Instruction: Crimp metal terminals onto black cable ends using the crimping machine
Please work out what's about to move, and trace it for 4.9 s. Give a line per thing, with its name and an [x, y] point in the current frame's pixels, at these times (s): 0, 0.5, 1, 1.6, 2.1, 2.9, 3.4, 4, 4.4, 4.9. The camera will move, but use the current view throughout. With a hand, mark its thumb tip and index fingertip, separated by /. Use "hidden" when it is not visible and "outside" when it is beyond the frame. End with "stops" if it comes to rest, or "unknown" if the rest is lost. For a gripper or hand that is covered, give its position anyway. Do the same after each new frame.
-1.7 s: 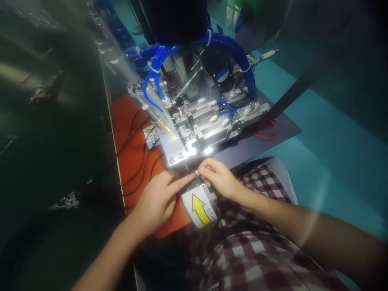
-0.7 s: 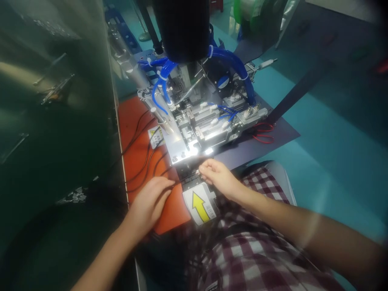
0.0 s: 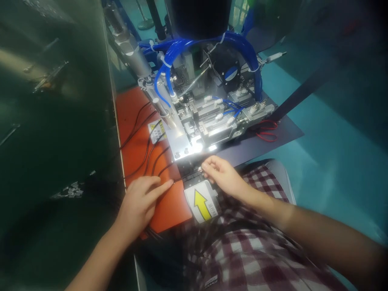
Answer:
black cable with stripped end: [179, 179] [179, 179] [180, 179] [180, 179] [177, 181] [169, 172] [167, 166] [168, 167] [167, 166] [164, 170]
black cable with stripped end: hidden hidden hidden hidden hidden hidden hidden [204, 267] [202, 276] [212, 240]
left hand: [151, 194]/[173, 184] [152, 192]/[171, 184] [151, 193]/[171, 183] [152, 192]/[171, 183] [153, 191]/[170, 183] [153, 180]/[165, 178] [155, 173]/[165, 173] [159, 170]/[167, 169] [159, 169]/[166, 169] [212, 257]/[219, 258]
right hand: [203, 165]/[205, 171] [214, 179]/[198, 172] [216, 168]/[205, 161] [202, 167]/[204, 172] [214, 177]/[199, 172] [240, 216]/[236, 217] [238, 223]/[237, 228] [212, 265]/[209, 259] [204, 279]/[205, 280] [219, 240]/[217, 245]

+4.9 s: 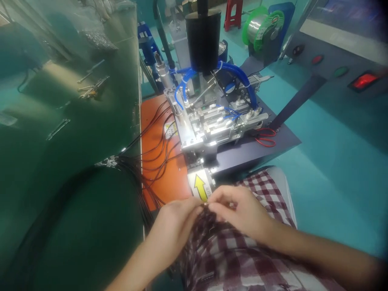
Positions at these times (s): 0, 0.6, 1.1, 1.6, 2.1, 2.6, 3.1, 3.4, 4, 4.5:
black cable with stripped end: [204, 205] [199, 178] [192, 179] [198, 179] [198, 181] [196, 178] [195, 179] [194, 181] [194, 181] [196, 190]
left hand: [203, 214]/[209, 219] [197, 175]/[196, 181] [191, 171]/[192, 179] [199, 180]/[197, 182] [199, 181]/[198, 182] [195, 179]/[194, 181] [194, 177]/[196, 179] [192, 179]/[193, 180] [194, 180]/[191, 178] [196, 191]/[194, 195]
right hand: [210, 206]/[208, 209] [205, 180]/[203, 180] [197, 180]/[200, 188] [207, 177]/[203, 178] [205, 182]/[203, 185] [202, 178]/[204, 184] [198, 180]/[198, 182] [198, 185]/[198, 187] [196, 179]/[199, 182] [195, 186]/[201, 191]

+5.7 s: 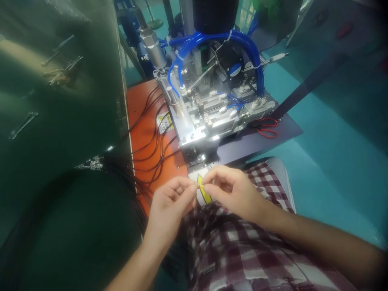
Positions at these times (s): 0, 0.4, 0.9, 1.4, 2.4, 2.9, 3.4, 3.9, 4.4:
left hand: [198, 184]/[196, 194] [196, 185]/[195, 191] [196, 185]/[196, 190] [197, 187]/[197, 184] [191, 183]/[192, 189] [194, 182]/[193, 187] stops
right hand: [204, 187]/[206, 189] [200, 186]/[205, 190] [198, 185]/[199, 191] [199, 186]/[202, 193] [194, 185]/[200, 191] [194, 185]/[199, 188] [197, 186]/[201, 188] stops

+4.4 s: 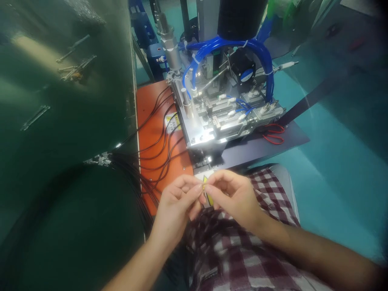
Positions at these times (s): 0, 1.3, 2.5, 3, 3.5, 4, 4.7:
black cable with stripped end: [203, 188] [202, 186] [203, 189] [205, 192] [208, 194] [205, 190] [207, 174]
left hand: [203, 185]/[203, 188] [203, 183]/[202, 189] [201, 182]/[201, 189] [207, 189]/[206, 194] [208, 192]/[205, 200] [207, 187]/[206, 196] [208, 175]/[204, 183]
right hand: [205, 189]/[209, 189] [203, 185]/[208, 191] [207, 188]/[211, 195] [210, 190]/[212, 198] [210, 195]/[214, 198] [208, 186]/[213, 192] [210, 172]/[215, 182]

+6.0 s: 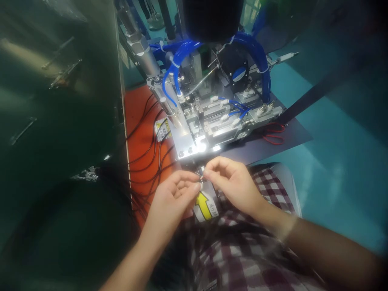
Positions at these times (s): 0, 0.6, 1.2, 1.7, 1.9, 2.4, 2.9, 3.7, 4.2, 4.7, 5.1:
black cable with stripped end: [200, 180] [197, 177] [196, 170] [198, 170] [198, 170] [199, 169] [197, 171] stops
left hand: [203, 181]/[199, 181] [196, 180]/[196, 180] [190, 174]/[195, 173] [193, 176]/[198, 172] [193, 175]/[197, 172] [192, 176]/[197, 171] [187, 178]/[195, 172] [187, 177]/[197, 172] [186, 177]/[197, 171] [184, 176]/[194, 174] [185, 176]/[194, 174]
right hand: [203, 173]/[206, 177] [198, 171]/[200, 174] [207, 161]/[206, 168] [203, 164]/[205, 168] [208, 161]/[208, 170] [205, 171]/[207, 174] [206, 169]/[208, 173] stops

